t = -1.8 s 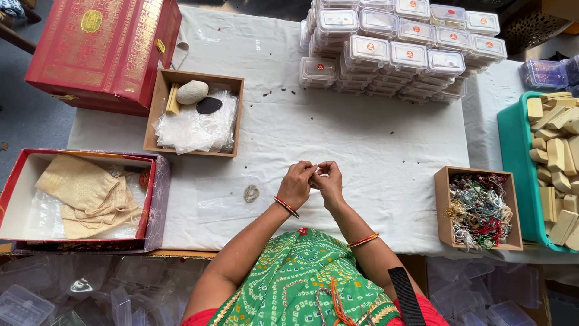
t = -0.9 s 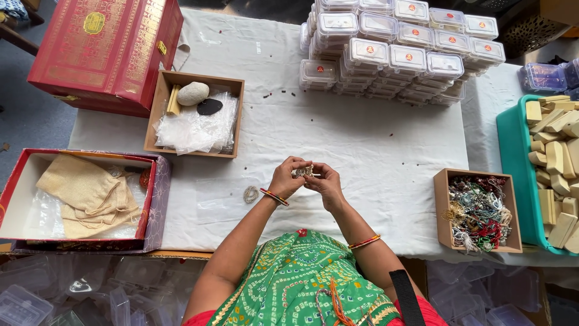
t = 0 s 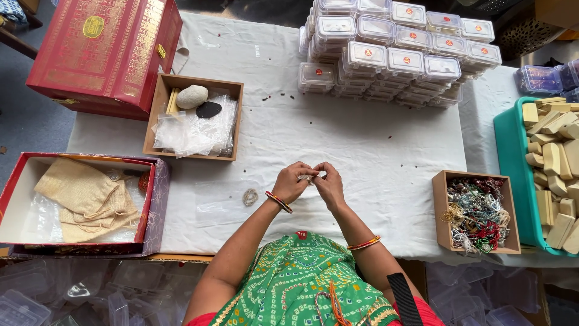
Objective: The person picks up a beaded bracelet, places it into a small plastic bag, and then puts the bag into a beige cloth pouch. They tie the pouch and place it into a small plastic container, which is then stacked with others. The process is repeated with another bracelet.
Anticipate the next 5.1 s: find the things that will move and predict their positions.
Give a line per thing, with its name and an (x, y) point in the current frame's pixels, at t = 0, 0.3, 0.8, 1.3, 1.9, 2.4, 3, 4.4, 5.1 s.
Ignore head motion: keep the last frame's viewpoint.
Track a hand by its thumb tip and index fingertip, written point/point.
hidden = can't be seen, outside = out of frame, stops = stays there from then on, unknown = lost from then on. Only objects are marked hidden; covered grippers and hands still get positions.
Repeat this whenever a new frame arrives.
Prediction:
white and brown beaded bracelet: (308, 178) (302, 179) (309, 178) (311, 175) (326, 178) (357, 185) (367, 192) (359, 178) (350, 178)
small clear plastic bag: (308, 177) (306, 177) (310, 175) (316, 173) (326, 177) (358, 184) (369, 183) (359, 172) (351, 174)
left hand: (307, 179)/(317, 172) (300, 167)/(303, 165) (307, 169)/(309, 169) (308, 174)/(307, 169) (324, 183)/(324, 173) (356, 192)/(355, 182) (368, 183)/(365, 180) (358, 173)/(355, 166) (342, 172)/(347, 168)
right hand: (311, 176)/(314, 174) (303, 184)/(308, 171) (316, 172)/(316, 169) (320, 170)/(322, 166) (329, 178)/(331, 174) (358, 188)/(358, 182) (370, 180)/(366, 179) (364, 170)/(362, 168) (356, 169)/(352, 169)

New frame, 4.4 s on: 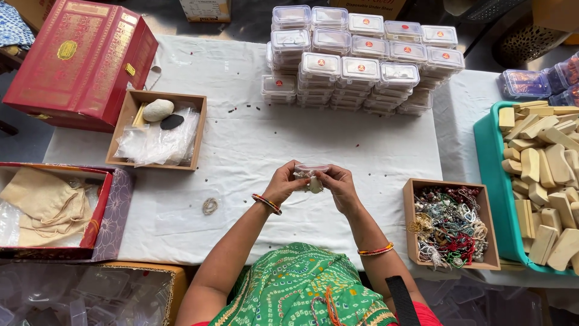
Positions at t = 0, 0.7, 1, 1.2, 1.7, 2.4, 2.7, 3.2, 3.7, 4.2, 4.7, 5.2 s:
white and brown beaded bracelet: (312, 183) (304, 183) (294, 180) (295, 179) (288, 182) (290, 189) (290, 190) (291, 190) (290, 187) (303, 187) (308, 189) (302, 194)
small clear plastic bag: (312, 177) (305, 180) (294, 179) (295, 179) (288, 183) (290, 189) (290, 190) (291, 190) (290, 188) (304, 187) (308, 189) (302, 194)
beige cloth drawstring pouch: hidden hidden hidden hidden hidden hidden hidden (44, 219) (205, 153) (297, 171) (297, 162) (293, 164)
left hand: (309, 179)/(308, 171) (296, 177)/(300, 174) (285, 175)/(293, 174) (289, 179)/(296, 174) (238, 170)/(234, 168) (111, 144)/(84, 132) (63, 157)/(23, 169) (73, 203)/(70, 202) (204, 158)/(204, 155) (295, 181)/(302, 170) (298, 187)/(305, 181) (297, 172)/(296, 169)
right hand: (318, 175)/(317, 173) (312, 175)/(307, 174) (298, 192)/(296, 177) (298, 186)/(300, 178) (291, 181)/(291, 176) (293, 184)/(292, 186) (294, 185)/(294, 187) (294, 186)/(294, 188) (294, 184)/(294, 184) (304, 192)/(307, 185) (315, 180)/(310, 180) (309, 184)/(305, 181)

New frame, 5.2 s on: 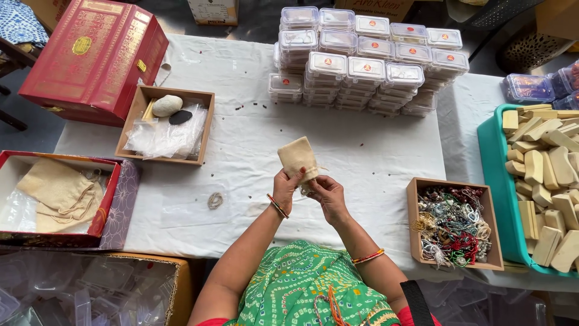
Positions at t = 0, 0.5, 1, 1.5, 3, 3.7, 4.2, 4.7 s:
beige cloth drawstring pouch: (299, 160) (302, 163) (311, 181) (305, 182) (305, 186) (307, 182) (305, 184) (306, 188)
left hand: (303, 169)/(301, 166) (307, 173)/(305, 169) (303, 186)/(299, 179) (306, 201)/(298, 192) (298, 202)/(300, 199) (300, 187)/(300, 185) (303, 191)/(297, 188) (303, 197)/(296, 191)
right hand: (314, 181)/(310, 178) (309, 185)/(317, 170) (318, 187)/(320, 176) (309, 193)/(305, 182) (313, 201)/(308, 195) (310, 188)/(310, 186) (308, 188)/(313, 178) (308, 196)/(314, 187)

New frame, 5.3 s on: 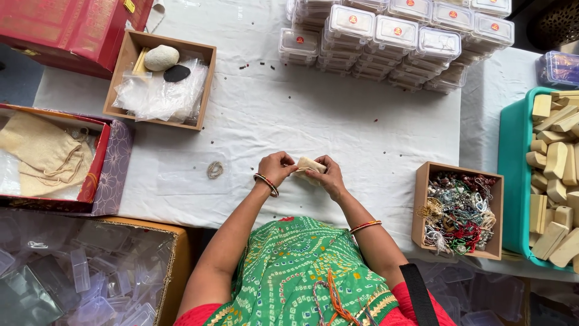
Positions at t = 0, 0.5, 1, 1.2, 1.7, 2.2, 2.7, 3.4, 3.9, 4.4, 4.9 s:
beige cloth drawstring pouch: (310, 167) (313, 167) (309, 166) (310, 166) (309, 166) (310, 166) (310, 164) (306, 165) (311, 165) (308, 160) (296, 163)
clear plastic container with red sticker: hidden hidden hidden hidden hidden hidden hidden (123, 259) (253, 148) (297, 154) (300, 155)
left hand: (297, 167)/(291, 165) (303, 173)/(309, 157) (304, 180)/(307, 150) (303, 178)/(306, 154) (267, 165)/(258, 142) (139, 246)/(112, 249) (168, 224)/(150, 222) (103, 247)/(94, 243) (231, 157)/(229, 152) (294, 176)/(285, 148) (293, 179)/(288, 161)
right hand: (306, 172)/(313, 164) (307, 172)/(312, 164) (309, 174)/(311, 163) (309, 175)/(311, 164) (310, 171)/(312, 162) (313, 166)/(314, 158) (313, 165)/(315, 157) (310, 168)/(312, 161) (314, 168)/(317, 161) (313, 162)/(314, 152) (306, 168)/(304, 166)

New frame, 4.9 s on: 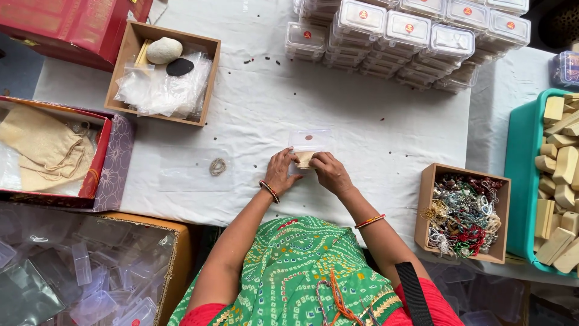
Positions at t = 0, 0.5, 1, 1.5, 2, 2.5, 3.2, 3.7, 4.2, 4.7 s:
clear plastic container with red sticker: (309, 152) (310, 156) (310, 163) (310, 164) (310, 164) (389, 130) (477, 64) (487, 70) (478, 65) (478, 65)
left hand: (301, 177)/(297, 159) (303, 179)/(283, 138) (298, 176)/(297, 156) (300, 179)/(298, 157) (299, 180)/(297, 159) (314, 181)/(311, 149) (319, 181)/(318, 150) (394, 170)/(390, 164) outside/(541, 314) outside
right hand: (316, 167)/(314, 164) (316, 175)/(311, 169) (327, 192)/(321, 185) (318, 180)/(321, 166) (317, 180)/(321, 167) (387, 139)/(394, 127) (475, 81)/(475, 79) (471, 90)/(472, 77) (500, 114)/(503, 114) (562, 119)/(567, 121)

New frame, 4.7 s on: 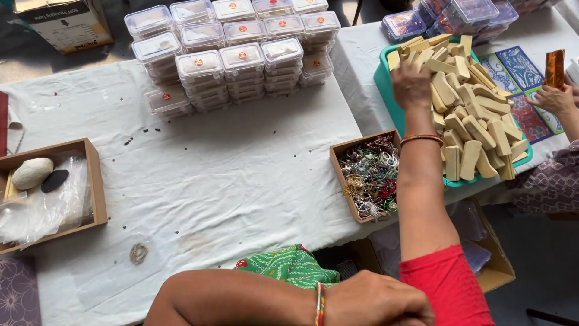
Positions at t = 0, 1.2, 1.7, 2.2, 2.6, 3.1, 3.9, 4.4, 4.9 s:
grey beaded bracelet strand: hidden hidden hidden (356, 142) (247, 177) (218, 199) (208, 198) (231, 203) (209, 196)
left hand: outside/(416, 319) (404, 290)/(411, 283) (289, 234)/(287, 230) (231, 229)/(227, 215) (251, 188)/(239, 161) (196, 184)/(207, 176) (203, 196)/(204, 188) (217, 205)/(233, 205) (208, 206)/(201, 188)
right hand: (399, 78)/(403, 77) (500, 67)/(494, 64) (345, 159)/(352, 153) (389, 131)/(384, 136) (254, 173)/(256, 172) (229, 196)/(232, 200) (227, 208)/(226, 212) (238, 191)/(238, 187) (228, 215)/(222, 208)

